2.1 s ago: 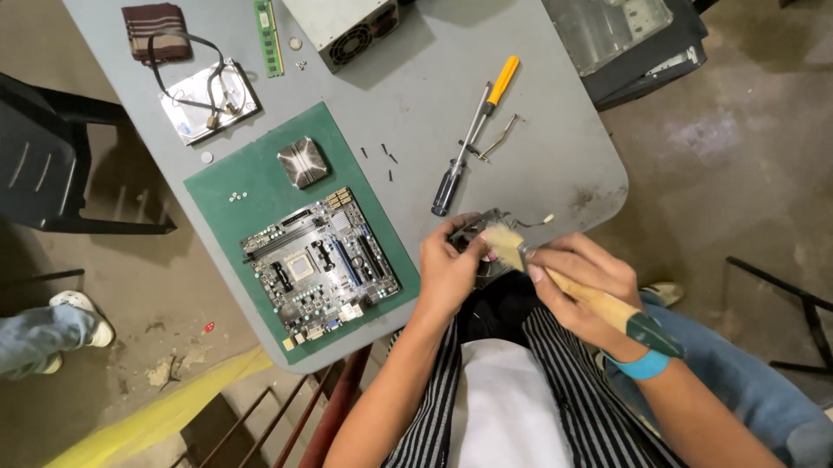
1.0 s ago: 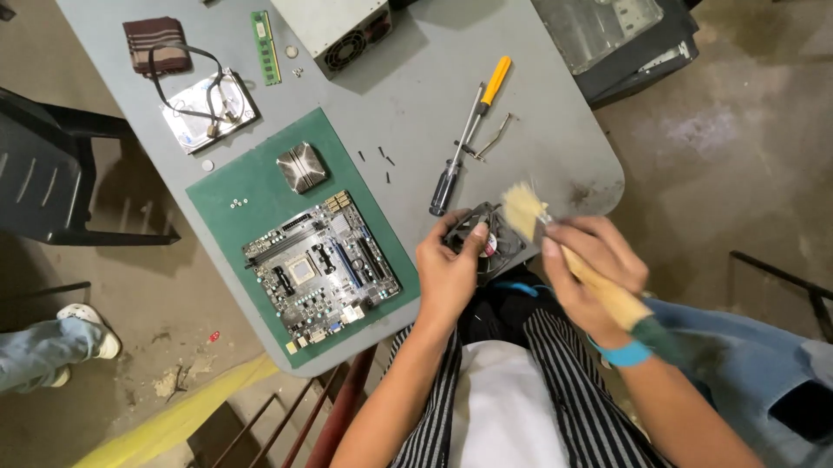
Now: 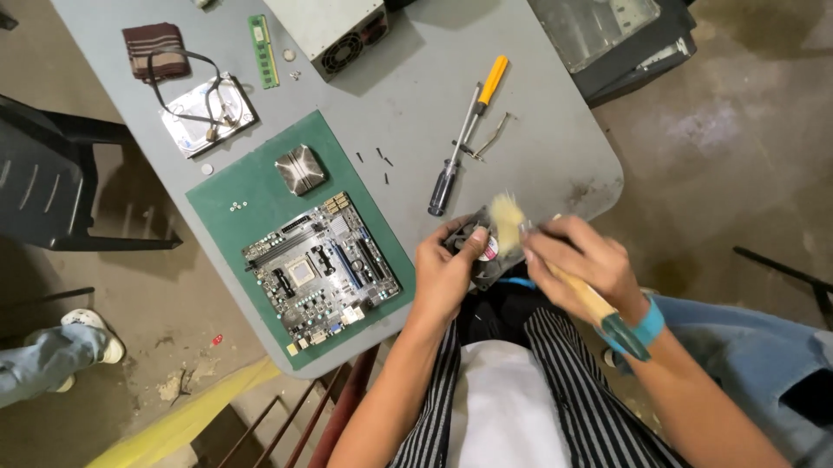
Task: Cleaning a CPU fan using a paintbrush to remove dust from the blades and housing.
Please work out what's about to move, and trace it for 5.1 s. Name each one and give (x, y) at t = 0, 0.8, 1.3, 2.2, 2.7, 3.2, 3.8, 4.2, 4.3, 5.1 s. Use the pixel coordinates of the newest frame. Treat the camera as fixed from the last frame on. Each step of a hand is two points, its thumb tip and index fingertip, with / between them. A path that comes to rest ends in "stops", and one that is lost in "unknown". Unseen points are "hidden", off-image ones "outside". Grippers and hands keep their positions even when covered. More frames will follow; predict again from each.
black CPU fan: (484, 247) (478, 242) (481, 244) (480, 240) (477, 240) (458, 233) (460, 231) (463, 230) (462, 230) (467, 220)
wooden paintbrush with green tip: (569, 279) (592, 294) (597, 289) (617, 269) (563, 287) (546, 276) (589, 209) (524, 236) (530, 229) (548, 240)
left hand: (483, 227)/(471, 220) (474, 229)/(463, 220) (472, 231)/(458, 220) (474, 224)/(467, 214) (469, 228)/(458, 215) (460, 218)/(449, 206) (457, 219)/(443, 217) (462, 218)/(448, 216) (459, 218)/(445, 214) (451, 202)/(486, 221)
right hand: (528, 248)/(526, 247) (539, 257)/(526, 260) (538, 254)/(530, 258) (558, 240)/(554, 234) (527, 268)/(521, 265) (513, 263)/(500, 253) (560, 191)/(559, 189) (500, 229)/(493, 221) (511, 214)/(501, 198) (524, 221)/(521, 208)

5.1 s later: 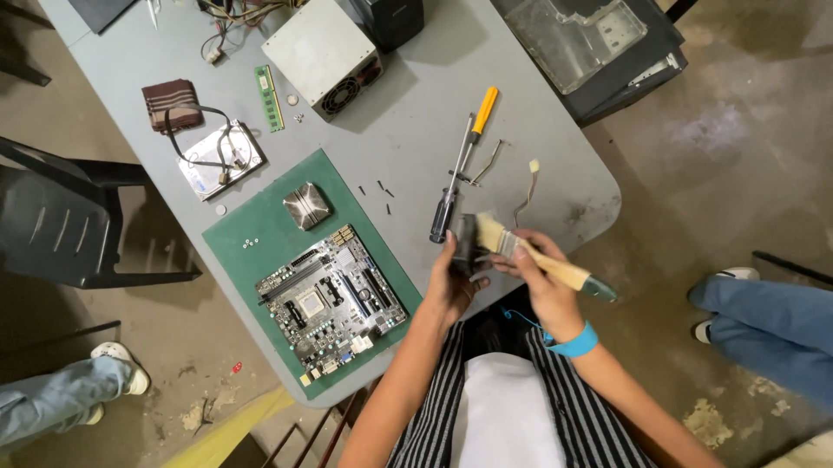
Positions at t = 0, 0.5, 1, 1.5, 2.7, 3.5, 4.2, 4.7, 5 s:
black CPU fan: (466, 246) (469, 261) (479, 261) (479, 261) (469, 264) (479, 268) (493, 281) (497, 283) (499, 286)
wooden paintbrush with green tip: (543, 263) (576, 278) (536, 290) (524, 291) (638, 287) (618, 290) (545, 299) (565, 300) (566, 302)
left hand: (448, 229)/(485, 244) (435, 235)/(487, 228) (433, 234)/(493, 228) (432, 231)/(492, 227) (429, 237)/(487, 244) (483, 277)/(471, 245) (503, 287)/(489, 260) (508, 289)/(494, 263) (512, 290)/(498, 268)
right hand: (518, 246)/(516, 232) (534, 261)/(533, 250) (485, 278)/(484, 268) (472, 288)/(471, 280) (582, 268)/(578, 263) (566, 267)/(565, 258) (506, 284)/(493, 277) (524, 287)/(514, 282) (534, 291)/(519, 288)

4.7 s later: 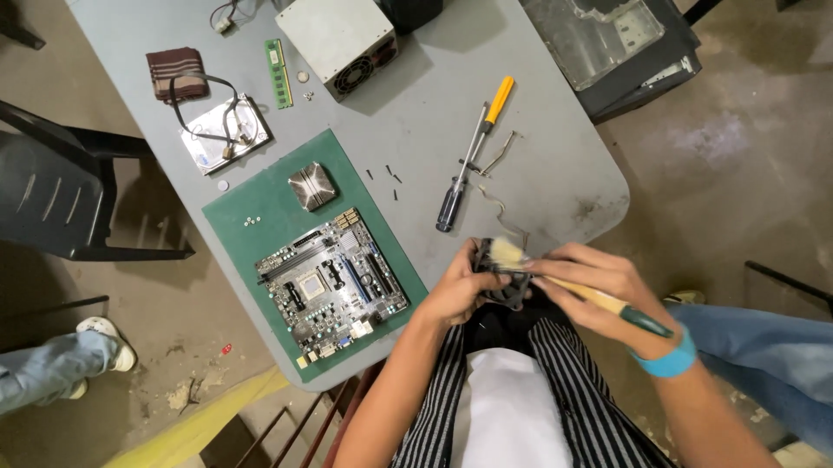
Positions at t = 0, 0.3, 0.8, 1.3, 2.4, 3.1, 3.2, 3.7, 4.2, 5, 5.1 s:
black CPU fan: (502, 273) (505, 276) (503, 269) (499, 267) (501, 265) (493, 266) (498, 266) (494, 251) (504, 248) (491, 249) (493, 252)
wooden paintbrush with green tip: (578, 290) (578, 292) (586, 292) (628, 277) (659, 299) (671, 321) (651, 319) (618, 336) (565, 259) (650, 296) (643, 311)
left hand: (514, 279)/(500, 254) (519, 281)/(504, 258) (520, 277)/(505, 247) (503, 277)/(494, 251) (519, 290)/(500, 242) (493, 274)/(485, 239) (491, 261)/(489, 238) (467, 227)/(484, 215) (461, 211)/(475, 201) (444, 216)/(496, 202) (449, 216)/(499, 204)
right hand: (536, 275)/(526, 270) (546, 280)/(531, 276) (544, 275)/(535, 263) (577, 263)/(567, 263) (596, 274)/(605, 253) (611, 287)/(611, 268) (590, 285)/(593, 266) (552, 302)/(550, 287) (517, 248)/(546, 229) (632, 277)/(610, 240) (603, 295)/(613, 242)

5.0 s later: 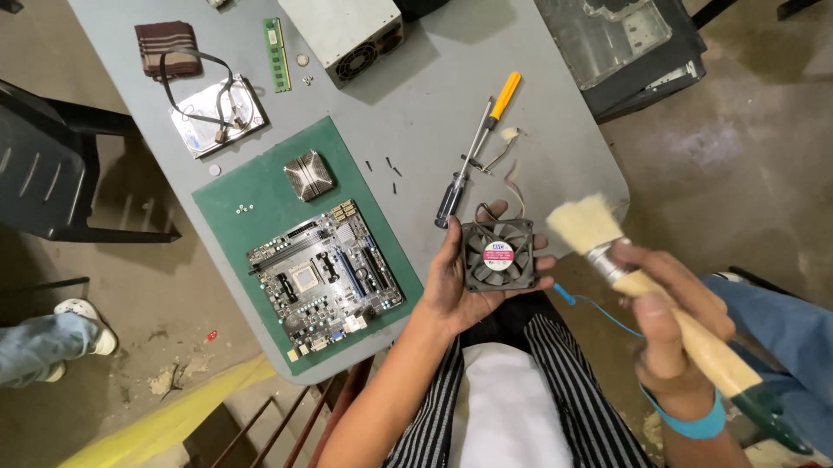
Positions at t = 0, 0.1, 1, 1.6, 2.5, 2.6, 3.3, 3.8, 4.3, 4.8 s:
black CPU fan: (498, 255) (500, 258) (525, 291) (579, 362) (587, 321) (582, 302) (531, 233) (581, 239) (609, 242) (587, 241)
wooden paintbrush with green tip: (664, 313) (656, 329) (711, 339) (780, 323) (775, 301) (786, 304) (705, 277) (661, 260) (682, 261) (755, 290)
left hand: (453, 219)/(506, 207) (457, 219)/(509, 209) (476, 246)/(546, 234) (506, 285)/(595, 289) (528, 255)/(601, 257) (526, 242)/(603, 242) (534, 219)/(517, 208) (568, 208)/(586, 216) (573, 223)/(596, 215) (580, 254)/(587, 234)
right hand: (647, 294)/(623, 253) (616, 310)/(627, 256) (697, 327)/(748, 294) (772, 318)/(691, 310) (762, 310)/(772, 275) (748, 306)/(764, 268) (661, 250)/(679, 231) (625, 227)/(640, 216) (655, 230)/(663, 223) (687, 248)/(712, 235)

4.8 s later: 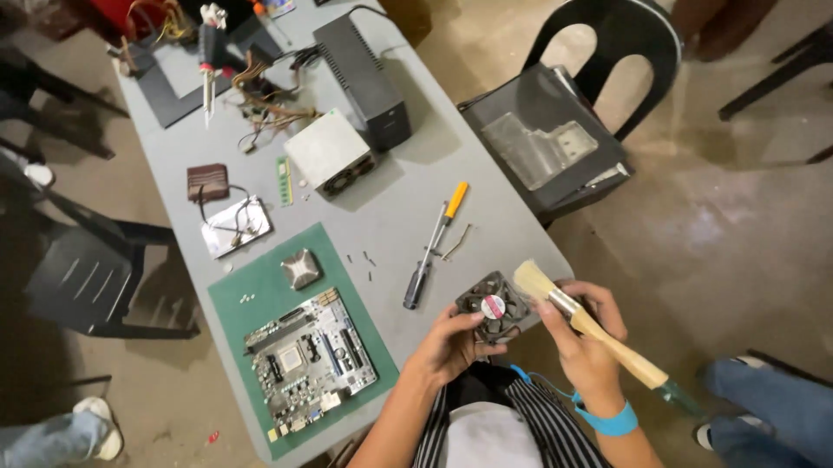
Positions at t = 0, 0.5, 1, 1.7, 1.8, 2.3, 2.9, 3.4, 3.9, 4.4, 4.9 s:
black CPU fan: (493, 307) (477, 318) (465, 326) (449, 338) (451, 335) (446, 336) (437, 336) (437, 329) (447, 329) (458, 338) (463, 340)
wooden paintbrush with green tip: (599, 334) (550, 325) (521, 322) (513, 347) (507, 344) (508, 374) (487, 371) (505, 302) (549, 292) (527, 357) (499, 346)
left hand: (485, 316)/(497, 302) (477, 313)/(479, 308) (466, 319)/(470, 323) (452, 330)/(453, 333) (456, 331)/(456, 329) (453, 330)/(451, 325) (443, 329)/(444, 319) (447, 327)/(442, 325) (450, 331)/(449, 326) (463, 337)/(462, 329) (469, 338)/(466, 331)
right hand: (546, 304)/(562, 293) (489, 309)/(489, 291) (474, 306)/(471, 293) (470, 337)/(450, 310) (468, 319)/(464, 303) (475, 350)/(456, 332) (472, 332)/(449, 328) (454, 308)/(460, 295) (487, 298)/(493, 286) (482, 350)/(478, 326) (476, 332)/(467, 319)

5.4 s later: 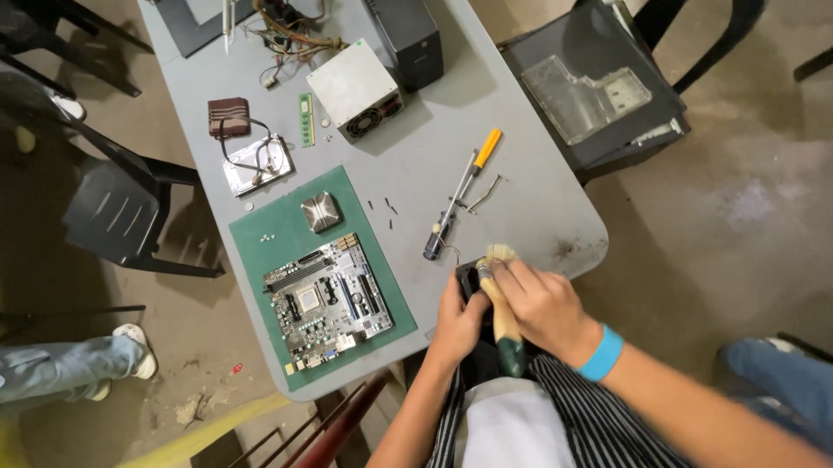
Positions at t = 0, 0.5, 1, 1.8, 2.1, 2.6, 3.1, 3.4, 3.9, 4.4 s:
black CPU fan: (479, 286) (478, 285) (478, 285) (475, 265) (477, 268) (472, 281) (485, 288) (492, 279) (499, 279) (509, 303)
wooden paintbrush with green tip: (502, 312) (519, 306) (528, 293) (554, 250) (540, 272) (580, 286) (651, 294) (660, 307) (658, 310) (672, 328)
left hand: (482, 286)/(482, 277) (482, 286)/(476, 279) (480, 292)/(480, 281) (479, 286)/(477, 253) (479, 288)/(482, 254) (473, 291)/(473, 272) (485, 300)/(487, 271) (488, 290)/(482, 256) (489, 298)/(492, 260) (497, 315)/(505, 276)
right hand: (496, 289)/(492, 268) (494, 286)/(491, 266) (491, 276)/(491, 273) (503, 241)/(510, 264) (484, 268)/(484, 261) (523, 275)/(528, 265) (585, 277)/(572, 275) (585, 292)/(580, 292) (575, 294)/(575, 278) (594, 311)/(596, 292)

